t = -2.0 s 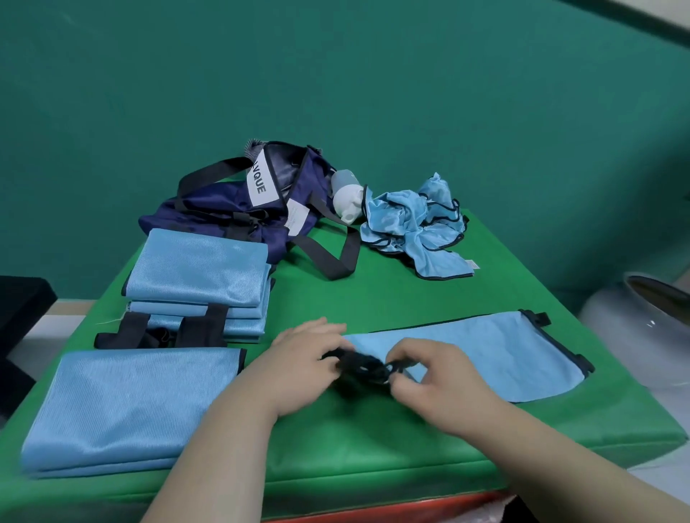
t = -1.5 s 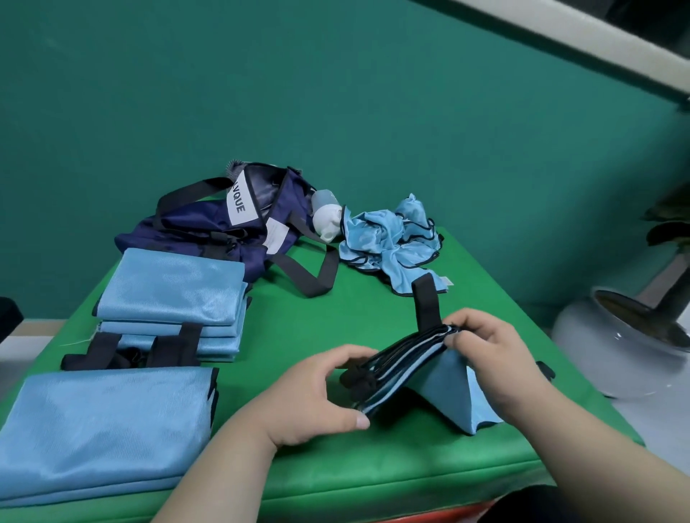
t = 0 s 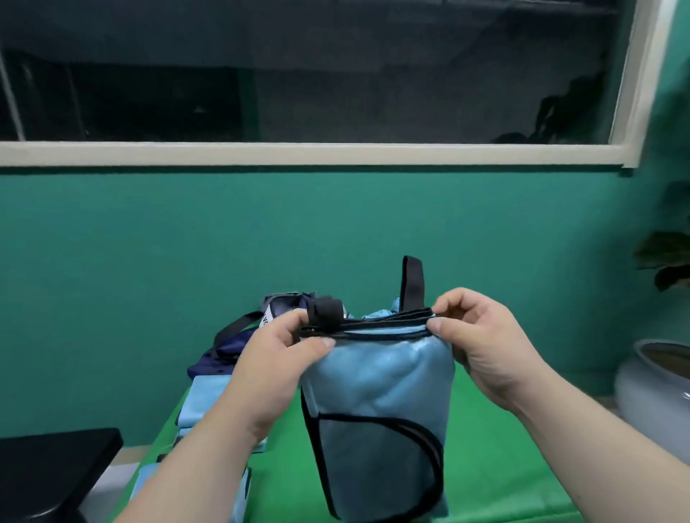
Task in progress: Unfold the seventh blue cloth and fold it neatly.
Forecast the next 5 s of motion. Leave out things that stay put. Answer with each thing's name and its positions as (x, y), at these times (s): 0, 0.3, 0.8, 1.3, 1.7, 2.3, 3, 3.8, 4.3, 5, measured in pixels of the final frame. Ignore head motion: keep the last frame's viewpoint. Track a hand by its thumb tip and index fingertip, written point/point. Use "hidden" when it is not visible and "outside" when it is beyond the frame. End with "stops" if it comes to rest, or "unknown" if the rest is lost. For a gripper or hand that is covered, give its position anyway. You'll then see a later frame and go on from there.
light blue vest with black trim: (377, 421) (386, 445) (370, 423) (371, 428) (379, 441) (385, 457) (383, 457) (379, 453) stops
left hand: (332, 346)/(343, 319) (326, 333)/(336, 314) (332, 346)/(329, 351) (337, 369)/(332, 376) (346, 378)/(341, 368) (400, 506)/(395, 476) outside outside/(370, 507) (354, 513)/(375, 496) outside/(376, 491)
right hand: (424, 326)/(437, 318) (417, 311)/(432, 305) (384, 335)/(388, 331) (380, 361)/(382, 362) (386, 360)/(388, 359) (434, 462)/(432, 463) outside/(434, 522) outside/(415, 518) outside/(424, 502) (425, 501)/(422, 486)

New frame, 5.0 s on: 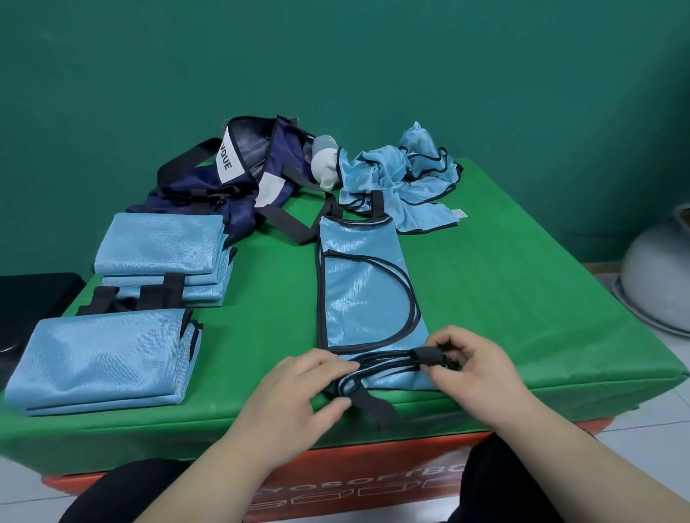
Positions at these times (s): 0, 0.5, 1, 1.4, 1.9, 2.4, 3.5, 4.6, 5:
light blue vest with black trim: (367, 308) (370, 318) (370, 337) (372, 369) (376, 349) (364, 303) (359, 307) (360, 339) (355, 343)
left hand: (350, 398)/(360, 358) (336, 374)/(340, 355) (335, 396)/(336, 383) (341, 442)/(339, 429) (333, 377)/(334, 363) (324, 239)/(320, 239) (353, 312)/(342, 257) (325, 338)/(335, 317) (329, 426)/(338, 375)
right hand: (421, 367)/(422, 354) (426, 376)/(430, 358) (429, 396)/(442, 382) (437, 426)/(456, 418) (430, 361)/(445, 353) (385, 237)/(391, 234) (366, 295)/(362, 255) (400, 334)/(385, 318) (397, 416)/(377, 370)

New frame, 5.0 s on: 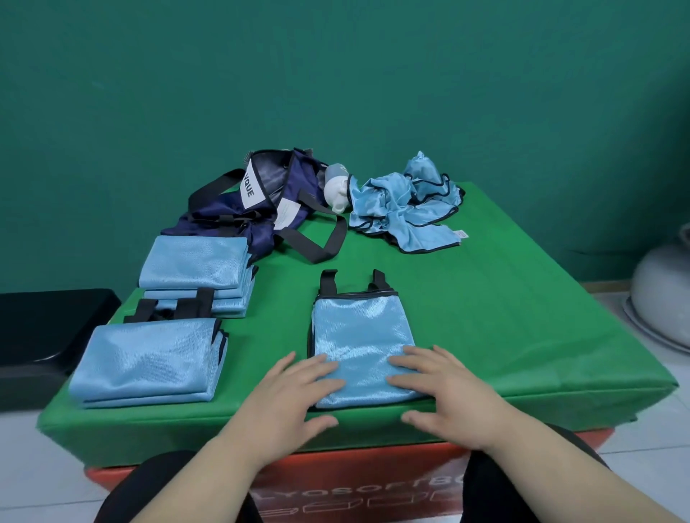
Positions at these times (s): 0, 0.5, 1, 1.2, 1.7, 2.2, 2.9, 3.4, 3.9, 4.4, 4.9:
light blue vest with black trim: (363, 350) (364, 347) (371, 353) (374, 351) (373, 344) (366, 337) (365, 337) (367, 336) (366, 337) (370, 357) (368, 362)
left hand: (340, 423)/(348, 380) (329, 402)/(338, 375) (343, 397)/(334, 380) (335, 387)/(335, 369) (337, 340)/(335, 329) (333, 316)/(322, 303) (357, 336)/(356, 301) (362, 345)/(359, 313) (341, 331)/(338, 307) (339, 332)/(345, 312) (334, 343)/(337, 330)
right hand: (401, 417)/(383, 376) (409, 403)/(399, 371) (422, 377)/(418, 364) (421, 373)/(421, 365) (410, 332)/(410, 316) (395, 312)/(400, 295) (373, 334)/(381, 297) (370, 331)/(369, 296) (391, 321)/(391, 294) (399, 332)/(386, 316) (404, 341)/(391, 328)

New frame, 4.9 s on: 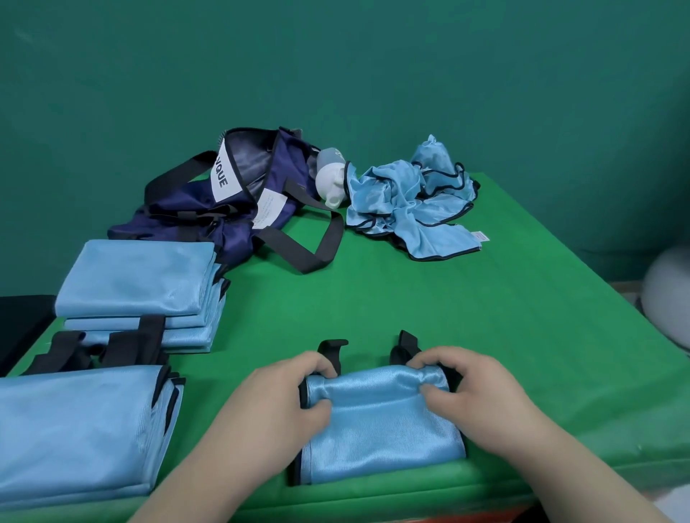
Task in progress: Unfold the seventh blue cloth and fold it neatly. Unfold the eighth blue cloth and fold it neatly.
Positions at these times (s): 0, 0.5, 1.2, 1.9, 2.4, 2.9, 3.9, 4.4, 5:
light blue vest with black trim: (378, 423) (256, 399) (162, 376) (172, 378) (170, 384) (162, 375) (107, 370) stops
left hand: (332, 399)/(335, 381) (103, 403)/(111, 374) outside (21, 423)/(61, 359) (37, 415)/(56, 351) (15, 410)/(10, 342) (378, 307)/(363, 270) (378, 301)/(373, 273) (377, 301)/(376, 274)
right hand: (425, 391)/(410, 375) (273, 392)/(258, 367) (123, 372)/(109, 348) (92, 431)/(127, 384) (84, 438)/(105, 363) (105, 411)/(104, 336) (418, 292)/(422, 254) (422, 271)/(423, 256) (426, 280)/(427, 254)

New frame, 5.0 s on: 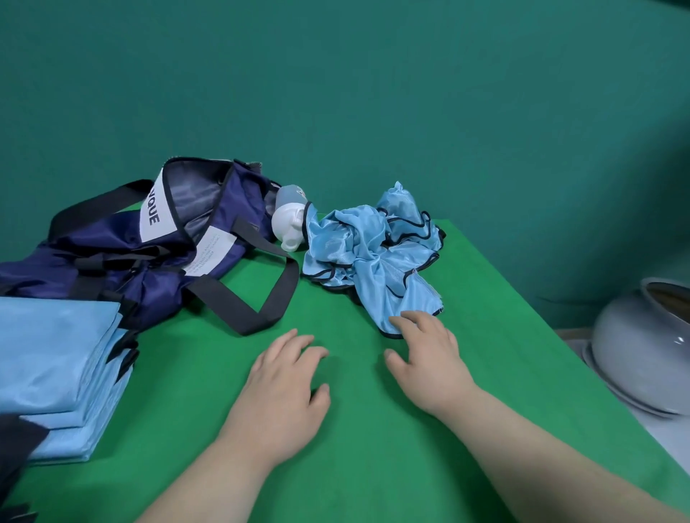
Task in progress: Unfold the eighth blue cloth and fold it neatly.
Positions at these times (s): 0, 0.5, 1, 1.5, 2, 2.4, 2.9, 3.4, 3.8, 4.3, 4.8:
light blue vest with black trim: (369, 259) (363, 260) (367, 274) (377, 318) (378, 383) (381, 427) (409, 470) outside (314, 508) (272, 458) outside
left hand: (329, 377)/(330, 341) (325, 377)/(329, 345) (325, 392)/(334, 365) (319, 465)/(331, 432) outside outside unknown
right hand: (388, 347)/(390, 315) (421, 295)/(425, 271) (412, 361)/(400, 346) (432, 471)/(419, 456) outside outside unknown

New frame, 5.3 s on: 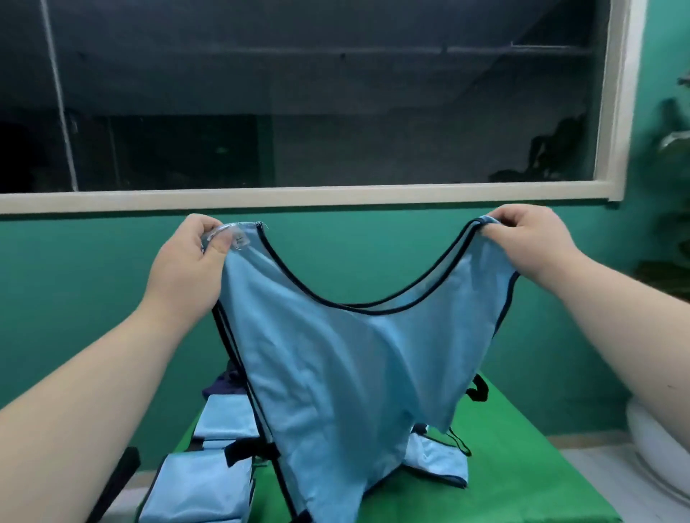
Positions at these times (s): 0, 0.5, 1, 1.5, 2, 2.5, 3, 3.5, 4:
light blue vest with black trim: (350, 383) (374, 378) (366, 413) (375, 404) (391, 469) (391, 469) (391, 469) (389, 472) (392, 464)
left hand: (230, 227)/(227, 237) (222, 177)/(217, 190) (288, 276)/(287, 283) (323, 303)/(323, 307) (343, 351)/(340, 348) (355, 415)/(354, 413) outside outside outside/(351, 511)
right hand: (483, 226)/(482, 236) (484, 161)/(484, 172) (426, 269)/(431, 274) (410, 297)/(413, 300) (400, 353)/(402, 350) (405, 403)/(402, 401) (415, 521)/(409, 516) outside/(407, 507) (420, 498)/(415, 484)

